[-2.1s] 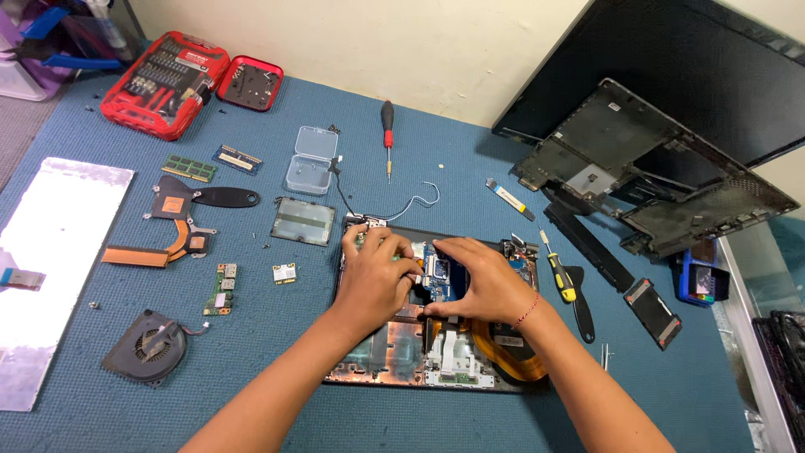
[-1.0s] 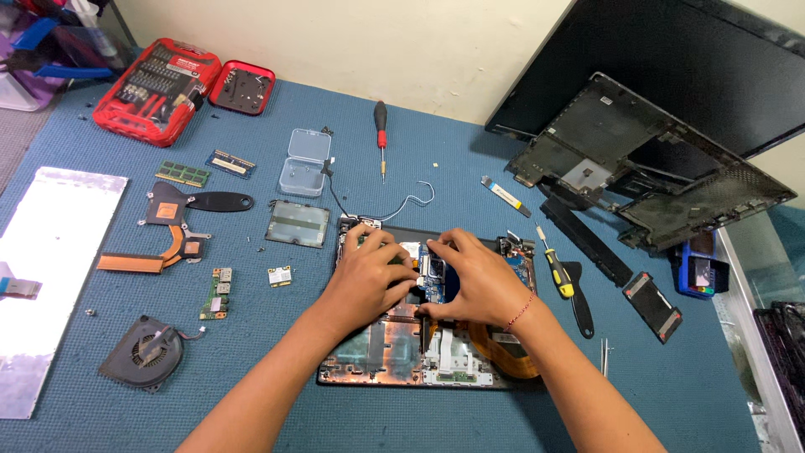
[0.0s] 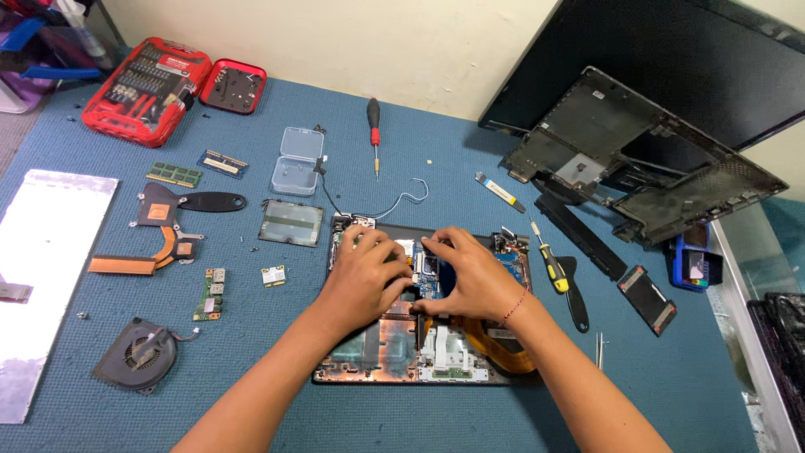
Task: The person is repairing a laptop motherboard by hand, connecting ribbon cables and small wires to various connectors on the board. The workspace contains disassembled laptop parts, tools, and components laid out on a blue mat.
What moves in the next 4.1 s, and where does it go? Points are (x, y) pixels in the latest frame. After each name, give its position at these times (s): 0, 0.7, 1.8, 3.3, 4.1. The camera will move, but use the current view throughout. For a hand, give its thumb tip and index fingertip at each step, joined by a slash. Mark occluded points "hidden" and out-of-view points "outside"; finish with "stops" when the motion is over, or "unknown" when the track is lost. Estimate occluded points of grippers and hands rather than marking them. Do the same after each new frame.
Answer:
blue laptop motherboard: (467, 274) (468, 277) (463, 279) (463, 286) (472, 292)
left hand: (410, 279)/(404, 275) (400, 282)/(403, 259) (389, 280)/(395, 249) (431, 312)/(431, 266) (433, 340)/(429, 302)
right hand: (421, 306)/(423, 242) (420, 309)/(421, 247) (444, 252)/(436, 251) (490, 286)/(485, 262) (564, 340)/(553, 322)

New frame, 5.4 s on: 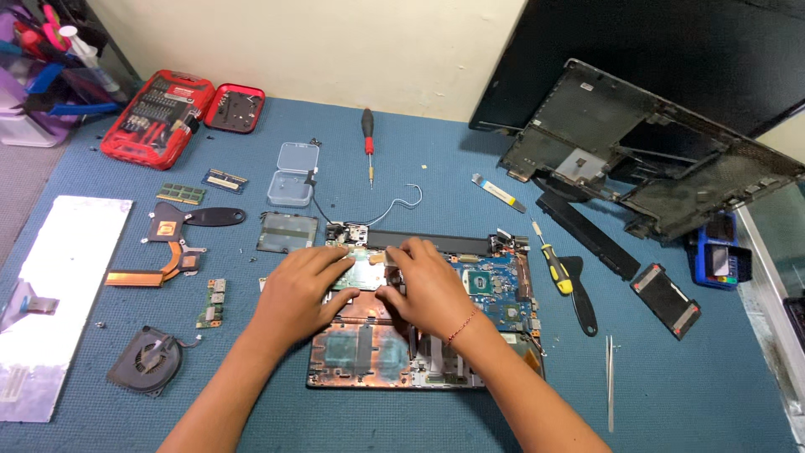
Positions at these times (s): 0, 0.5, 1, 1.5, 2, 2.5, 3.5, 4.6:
left hand: (353, 289)/(353, 265) (340, 289)/(328, 246) (346, 285)/(337, 246) (347, 287)/(339, 258) (323, 278)/(326, 255) (317, 282)/(315, 256) (318, 280)/(320, 259) (339, 275)/(339, 246)
right hand: (385, 294)/(390, 255) (375, 292)/(373, 254) (361, 288)/(362, 246) (377, 264)/(375, 253) (363, 280)/(367, 254) (360, 272)/(361, 249) (334, 289)/(329, 254) (366, 250)/(361, 243)

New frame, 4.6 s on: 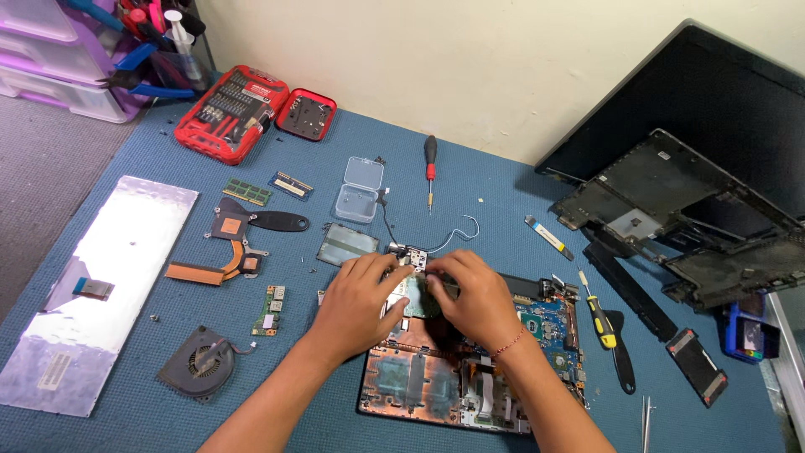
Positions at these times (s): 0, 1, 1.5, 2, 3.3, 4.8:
thin white antenna wire: (454, 232) (456, 231) (465, 224) (443, 244) (419, 246) (420, 249)
black cable with connector: (386, 219) (386, 219) (386, 219) (386, 219) (363, 240) (369, 239)
left hand: (403, 300)/(407, 271) (406, 300)/(407, 267) (406, 303)/(411, 274) (409, 298)/(407, 250) (391, 266)/(394, 246) (400, 272)/(396, 252)
right hand: (433, 279)/(428, 271) (423, 271)/(422, 268) (423, 269)/(438, 257) (447, 256)/(437, 241) (425, 257)/(414, 252) (423, 248)/(421, 246)

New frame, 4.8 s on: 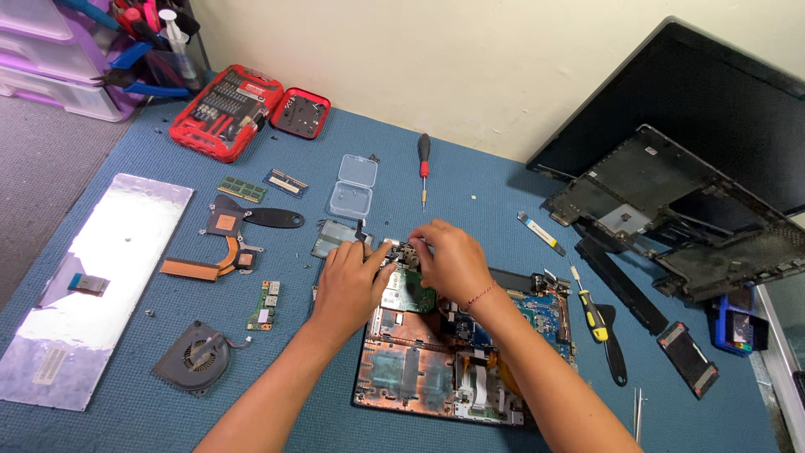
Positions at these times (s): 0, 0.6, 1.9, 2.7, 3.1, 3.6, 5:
thin white antenna wire: (414, 245) (410, 249) (409, 251) (402, 260) (402, 266) (405, 262) (418, 280)
black cable with connector: (362, 235) (361, 234) (364, 223) (355, 223) (355, 221) (372, 221) (366, 220)
left hand: (393, 267)/(389, 248) (392, 266)/(389, 248) (390, 266)/(394, 242) (388, 266)/(380, 242) (389, 266)/(380, 242) (388, 265)/(397, 249) (385, 270)/(394, 268)
right hand: (415, 243)/(414, 241) (412, 249)/(408, 252) (414, 255)/(413, 252) (413, 273)/(402, 264) (407, 281)/(400, 269) (409, 269)/(403, 264) (416, 285)/(412, 280)

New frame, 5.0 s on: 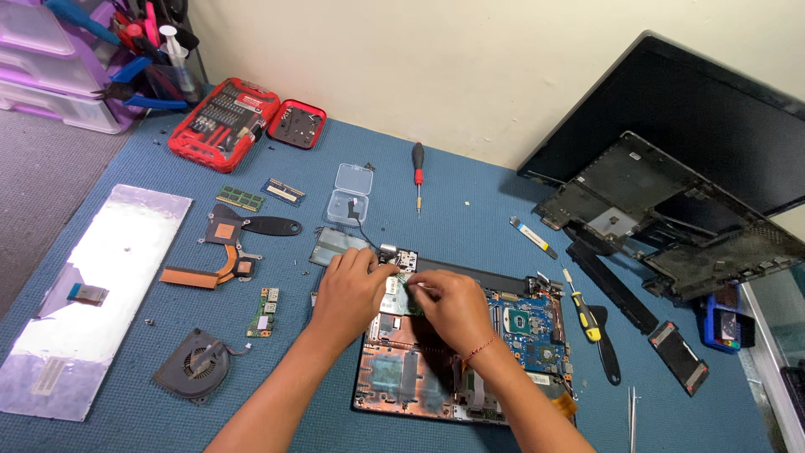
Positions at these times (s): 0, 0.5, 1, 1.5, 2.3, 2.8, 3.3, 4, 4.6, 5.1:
thin white antenna wire: (415, 284) (422, 276) (423, 277) (433, 257) (490, 278) (492, 276) (417, 262) (413, 266) (481, 266) (421, 264)
black cable with connector: (360, 226) (360, 226) (360, 226) (360, 226) (386, 220) (387, 220) (387, 214) (389, 217) (394, 215) (383, 216)
left hand: (382, 275)/(391, 273) (382, 289)/(395, 275) (386, 291)/(397, 276) (388, 287)/(394, 263) (395, 280)/(405, 261) (392, 266)/(403, 256) stops
right hand: (413, 289)/(409, 284) (428, 279)/(426, 274) (424, 282)/(427, 282) (433, 260)/(435, 259) (424, 272)/(417, 269) (417, 266)/(415, 266) (413, 269)/(412, 267) (413, 270)/(411, 264) (420, 272)/(416, 271) (428, 276)/(414, 274)

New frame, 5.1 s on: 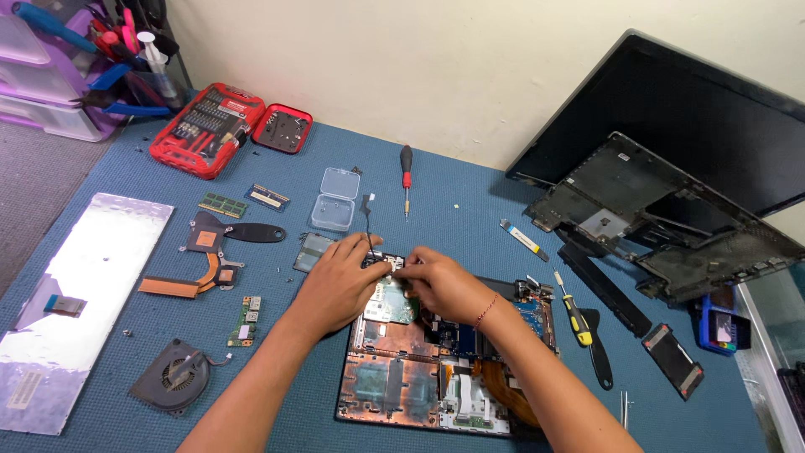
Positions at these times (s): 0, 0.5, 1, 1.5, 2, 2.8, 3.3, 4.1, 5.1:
thin white antenna wire: (407, 271) (478, 276) (412, 274) (431, 279) (423, 280) (479, 274) (477, 272) (474, 259) (432, 283)
left hand: (376, 273)/(386, 268) (384, 282)/(389, 276) (383, 285)/(389, 274) (384, 285)/(393, 272) (384, 285)/(393, 274) (388, 292)/(396, 275) (389, 293)/(396, 275) (402, 297)/(410, 281) (405, 302)/(406, 285)
right hand: (415, 284)/(401, 281) (412, 282)/(408, 270) (412, 282)/(412, 272) (422, 286)/(417, 273) (426, 288)/(418, 276) (422, 289)/(413, 285) (425, 284)/(413, 285) (424, 289)/(421, 276) (438, 286)/(431, 284)

